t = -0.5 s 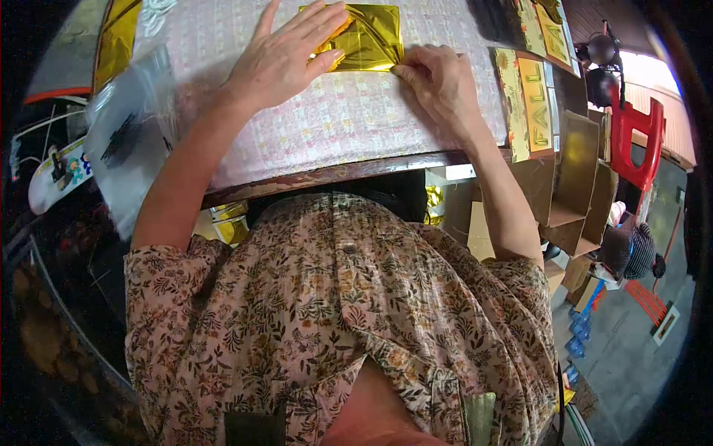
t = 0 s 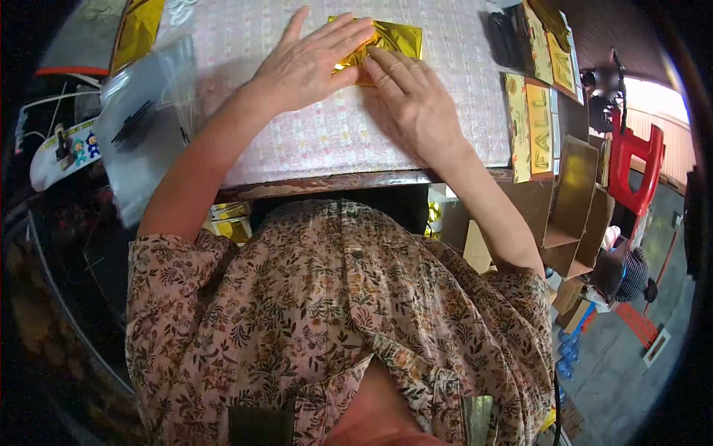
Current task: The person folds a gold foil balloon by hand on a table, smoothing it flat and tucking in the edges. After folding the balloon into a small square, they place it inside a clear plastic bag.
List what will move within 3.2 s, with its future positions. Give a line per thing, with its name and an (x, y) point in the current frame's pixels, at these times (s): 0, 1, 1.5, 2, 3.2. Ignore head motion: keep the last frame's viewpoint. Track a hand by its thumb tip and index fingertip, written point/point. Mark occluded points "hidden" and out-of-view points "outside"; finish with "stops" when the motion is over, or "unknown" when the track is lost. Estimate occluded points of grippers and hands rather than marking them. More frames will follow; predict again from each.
folded gold foil balloon: (377, 49) (363, 71) (351, 130) (349, 155) (337, 174)
left hand: (358, 68)/(374, 27) (334, 62)/(337, 39) (315, 101)/(325, 82) (316, 124)/(327, 123) (394, 115)/(372, 117)
right hand: (378, 94)/(380, 57) (373, 86)/(377, 75) (385, 124)/(376, 117) (400, 96)/(394, 102) (364, 174)/(375, 180)

